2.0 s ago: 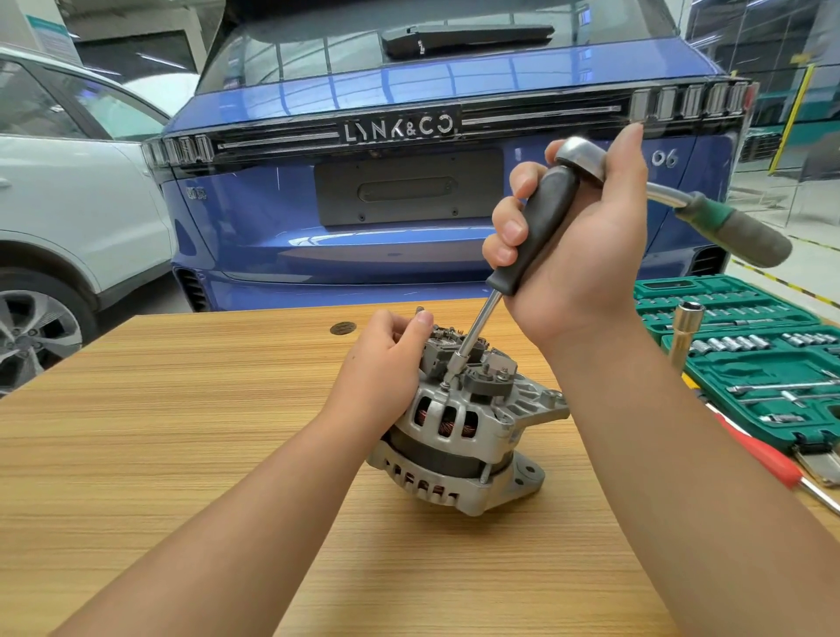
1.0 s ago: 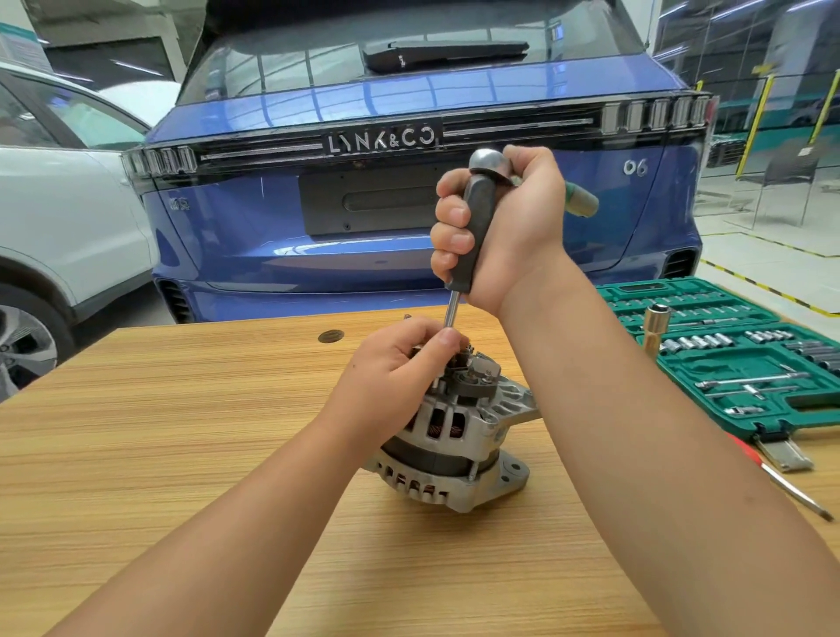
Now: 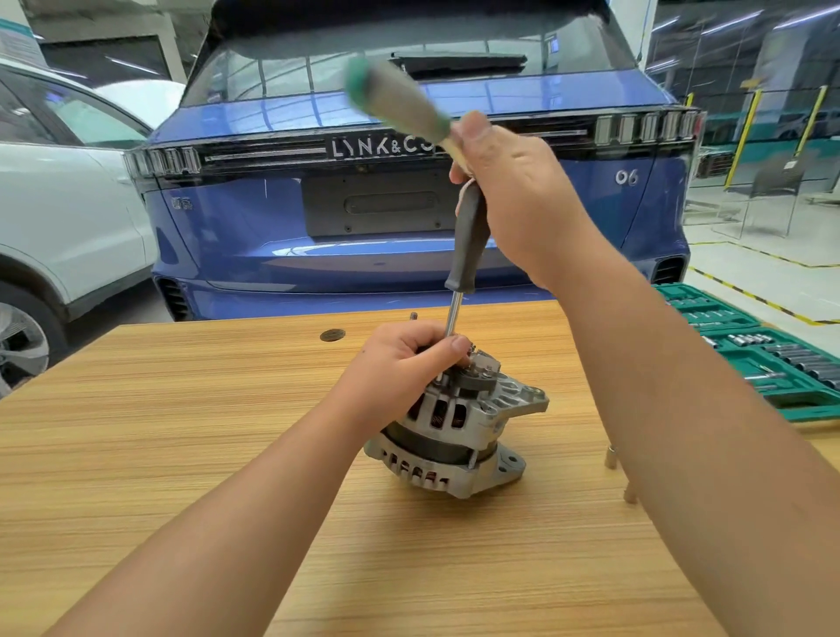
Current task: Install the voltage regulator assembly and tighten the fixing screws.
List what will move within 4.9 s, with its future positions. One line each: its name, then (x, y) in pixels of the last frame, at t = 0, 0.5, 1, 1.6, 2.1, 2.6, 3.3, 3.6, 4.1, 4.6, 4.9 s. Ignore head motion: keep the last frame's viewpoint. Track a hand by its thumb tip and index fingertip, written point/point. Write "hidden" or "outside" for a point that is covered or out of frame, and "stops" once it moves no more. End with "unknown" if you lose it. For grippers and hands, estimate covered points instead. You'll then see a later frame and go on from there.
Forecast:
ratchet wrench with black-handled socket extension: (474, 197) (496, 196) (496, 191) (490, 193) (493, 193) (499, 195) (541, 189) (553, 188) (561, 189) (554, 193) (548, 200)
left hand: (468, 334)/(476, 355) (465, 336)/(476, 357) (395, 287)/(460, 322) (394, 291)/(456, 321) (399, 297)/(455, 328) (408, 308)/(454, 334) (402, 312)/(449, 330) (400, 315)/(450, 332) (395, 320)/(438, 335) (355, 315)/(404, 328) (361, 307)/(407, 314)
right hand: (464, 114)/(422, 178) (469, 158)/(436, 182) (498, 135)/(486, 162) (490, 164)/(488, 162) (495, 165)/(488, 163) (510, 162)/(493, 176) (567, 155)/(531, 171) (577, 155)/(539, 171) (589, 158)/(549, 174) (583, 159)/(544, 175) (576, 163)/(534, 182)

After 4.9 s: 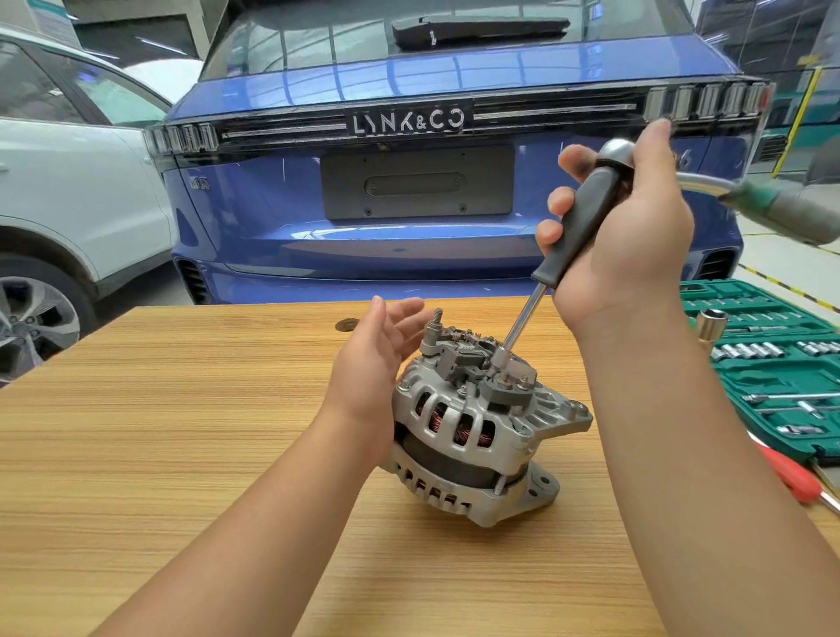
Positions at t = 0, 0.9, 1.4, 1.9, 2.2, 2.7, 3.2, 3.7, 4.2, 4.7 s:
silver car alternator: (472, 428) hidden hidden hidden (490, 441) (490, 442) (489, 442) (489, 442) (490, 441) (479, 441)
ratchet wrench with black-handled socket extension: (608, 177) hidden hidden hidden (574, 160) (546, 145) (529, 156) (503, 154) (506, 165) (493, 159)

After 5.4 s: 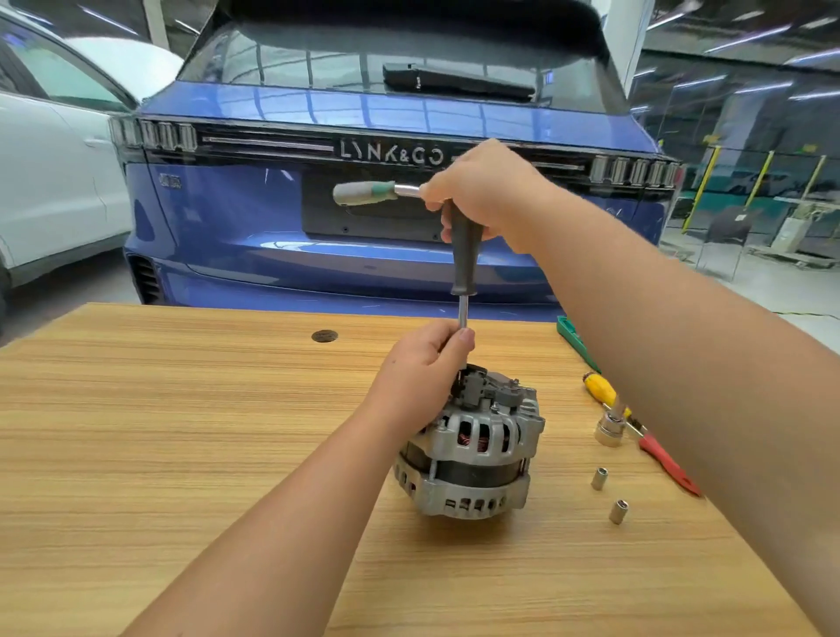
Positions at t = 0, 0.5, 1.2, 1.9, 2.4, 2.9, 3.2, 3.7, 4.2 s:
ratchet wrench with black-handled socket extension: (466, 214) (477, 214) (468, 218) (498, 212) (479, 219) (474, 215) (476, 216) (486, 210) (487, 216)
left hand: (469, 326)/(479, 348) (468, 329)/(476, 356) (469, 329)/(468, 363) (477, 338)/(472, 369) (473, 337)/(460, 373) (470, 337)/(468, 362) (473, 331)/(463, 367) (475, 335)/(459, 372) (475, 338)/(464, 375)
right hand: (429, 193)/(433, 207) (473, 189)/(452, 198) (449, 173)/(431, 207) (472, 191)/(452, 201) (484, 174)/(472, 166) (437, 173)/(444, 217) (435, 179)/(461, 202) (462, 182)/(453, 189) (468, 183)/(453, 203)

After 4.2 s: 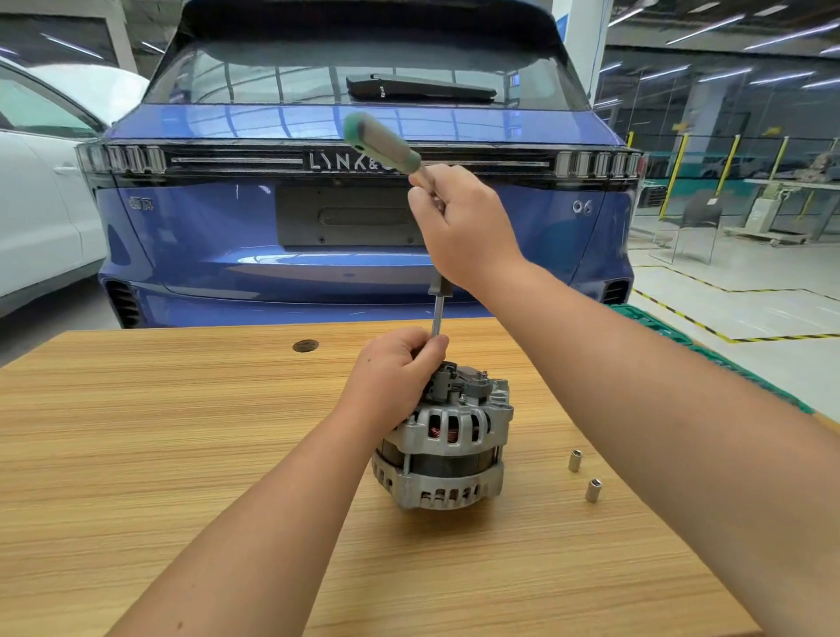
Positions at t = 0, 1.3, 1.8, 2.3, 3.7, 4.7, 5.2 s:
ratchet wrench with black-handled socket extension: (441, 217) (434, 209) (431, 217) (443, 217) (424, 218) (466, 218) (446, 212)
right hand: (420, 187)/(408, 207) (441, 164)/(430, 168) (406, 175)/(412, 216) (396, 183)/(419, 207) (403, 163)/(389, 212) (448, 197)/(431, 203) (440, 183)/(462, 190)

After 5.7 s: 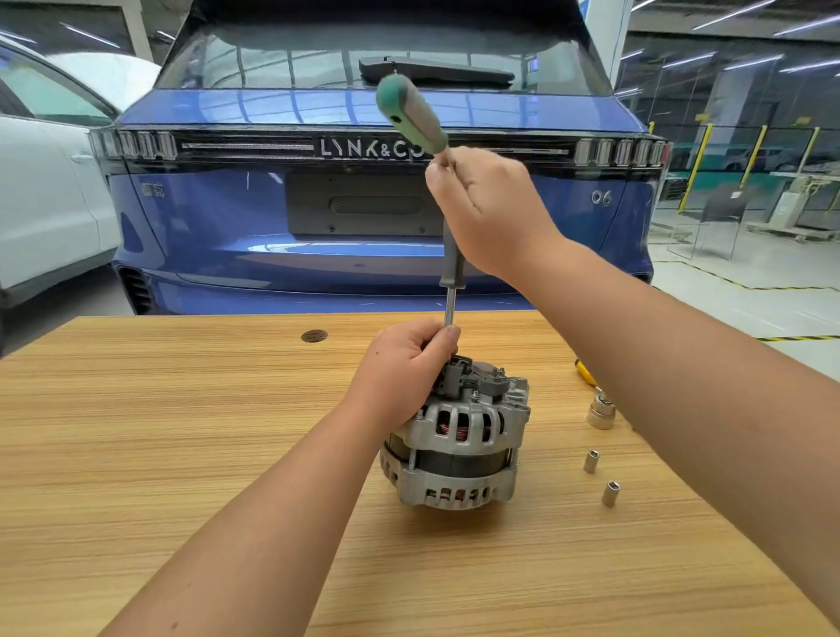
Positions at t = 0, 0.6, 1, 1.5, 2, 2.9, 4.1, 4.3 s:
ratchet wrench with black-handled socket extension: (453, 200) (457, 201) (454, 204) (446, 206) (482, 201) (453, 200) (461, 200) (455, 204)
left hand: (452, 326)/(448, 364) (450, 326)/(447, 363) (451, 325)/(450, 363) (447, 319)/(456, 355) (458, 324)/(457, 336) (446, 316)/(442, 371) (455, 330)/(457, 356) (451, 329)/(461, 354)
right hand: (438, 163)/(450, 202) (460, 160)/(463, 180) (462, 165)/(455, 181) (390, 169)/(423, 197) (436, 176)/(422, 192) (444, 178)/(438, 184) (447, 176)/(424, 187) (450, 167)/(424, 189)

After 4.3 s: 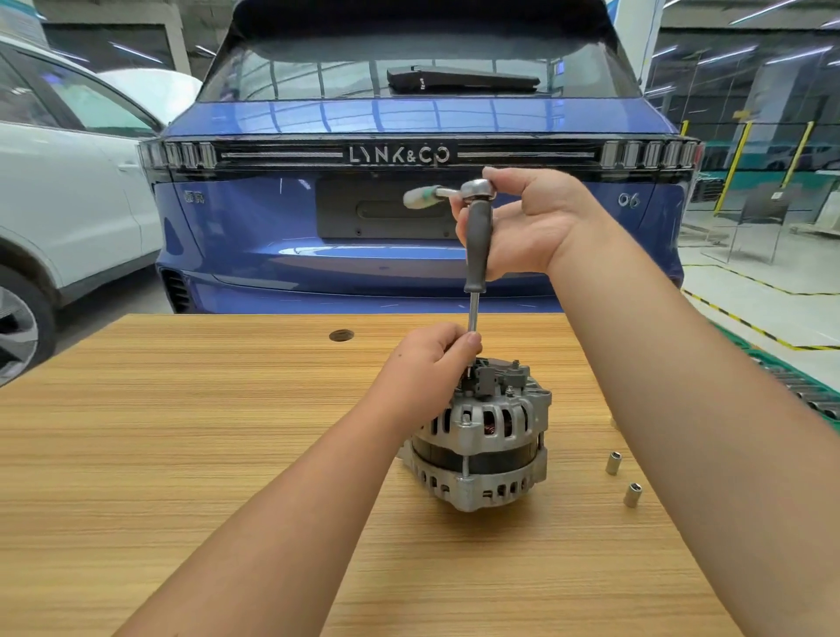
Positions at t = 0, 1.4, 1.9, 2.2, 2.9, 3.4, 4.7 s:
ratchet wrench with black-handled socket extension: (479, 209) (465, 208) (468, 215) (482, 211) (450, 211) (461, 220) (454, 213)
left hand: (474, 328)/(484, 352) (477, 315)/(501, 343) (483, 319)/(500, 347) (481, 320)/(501, 350) (470, 317)/(492, 349) (475, 320)/(494, 353) (476, 320)/(497, 346)
right hand: (475, 174)/(450, 195) (451, 161)/(422, 192) (435, 196)/(430, 207) (469, 182)/(464, 192) (418, 181)/(404, 207) (405, 189)/(425, 214) (439, 165)/(423, 202)

